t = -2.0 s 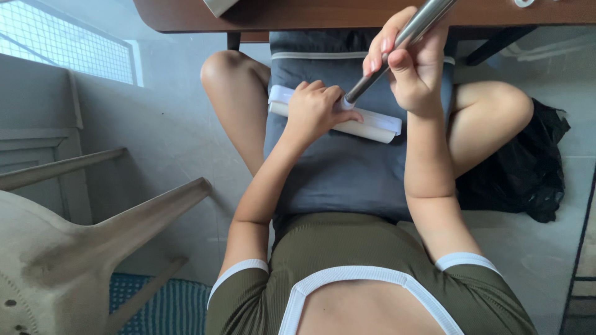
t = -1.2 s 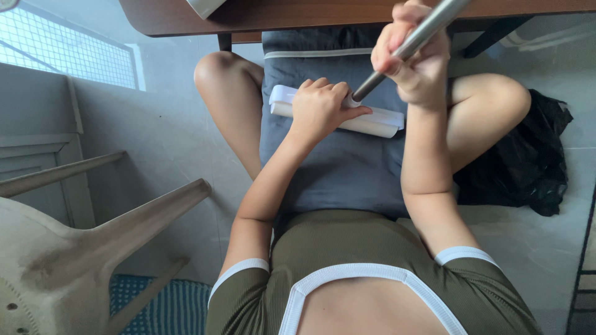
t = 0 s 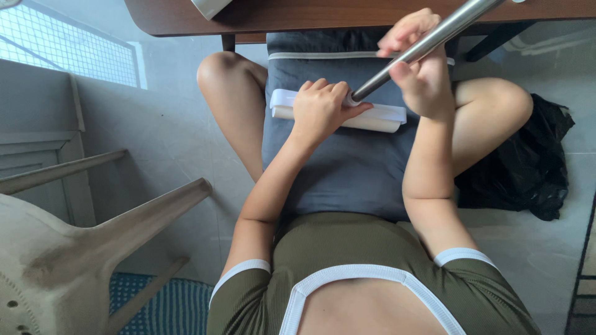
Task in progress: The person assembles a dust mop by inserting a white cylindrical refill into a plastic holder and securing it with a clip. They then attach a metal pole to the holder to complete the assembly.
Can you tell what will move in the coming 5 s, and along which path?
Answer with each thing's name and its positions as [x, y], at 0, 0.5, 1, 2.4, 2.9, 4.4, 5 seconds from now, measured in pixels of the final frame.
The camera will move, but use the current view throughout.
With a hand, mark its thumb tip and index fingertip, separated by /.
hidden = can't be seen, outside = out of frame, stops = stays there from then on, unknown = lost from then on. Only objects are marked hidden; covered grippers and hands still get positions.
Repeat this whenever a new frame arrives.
white roller mop head: [341, 111] [347, 113] [349, 115] [360, 109] [365, 114] [365, 125] [364, 130]
metal mop pole: [424, 47] [416, 45] [436, 47] [449, 27] [436, 22] [423, 1] outside
left hand: [371, 105]/[342, 101] [374, 109]/[345, 104] [376, 114]/[349, 106] [371, 107]/[367, 92] [373, 115]/[365, 102] [374, 115]/[361, 111] [379, 124]/[366, 109]
right hand: [393, 70]/[400, 36] [374, 75]/[388, 32] [367, 102]/[374, 54] [413, 53]/[402, 77] [400, 52]/[399, 77] [413, 29]/[391, 62] [402, 43]/[398, 46]

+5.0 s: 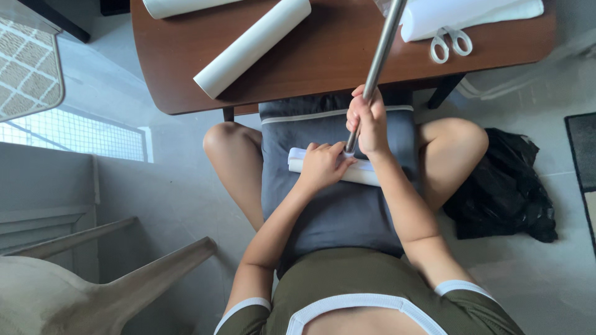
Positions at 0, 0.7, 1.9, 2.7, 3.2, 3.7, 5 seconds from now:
white roller mop head: [345, 167] [345, 167] [266, 160] [178, 136] [183, 80] [156, 58] [163, 36]
metal mop pole: [378, 65] [383, 76] [293, 85] [366, 80] [398, 62] [393, 52] [395, 22]
left hand: [356, 161]/[344, 150] [358, 161]/[342, 155] [293, 140]/[285, 129] [268, 135]/[245, 127] [278, 94]/[250, 77] [250, 73]/[235, 54] [279, 34]/outside
right hand: [360, 97]/[359, 99] [363, 98]/[363, 119] [276, 118]/[273, 117] [395, 74]/[427, 34] [439, 59]/[451, 39] [443, 70]/[448, 61] [399, 48]/[395, 45]

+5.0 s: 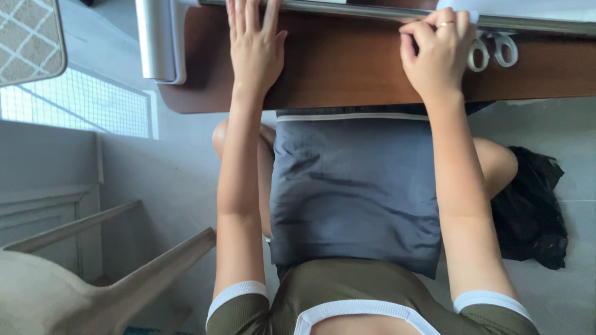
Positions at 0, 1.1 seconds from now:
white roller mop head: [160, 39] [168, 58]
metal mop pole: [410, 15] [369, 15]
left hand: [283, 31]/outside [279, 38]/[286, 13]
right hand: [413, 43]/[409, 39] [408, 18]/[418, 4]

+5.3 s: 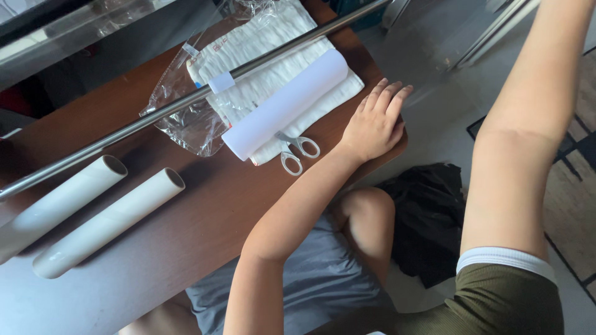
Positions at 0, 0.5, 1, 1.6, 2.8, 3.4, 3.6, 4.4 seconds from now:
blue plastic bag of clothes: hidden hidden hidden [356, 139] [264, 255] [264, 282] [286, 257] [302, 241]
left hand: [399, 125]/[407, 86] [398, 122]/[402, 84] [411, 101]/[400, 59] [281, 214]/[256, 183] [179, 308]/[172, 296] [243, 333]/[230, 332] [271, 270]/[265, 256] [293, 273]/[292, 248]

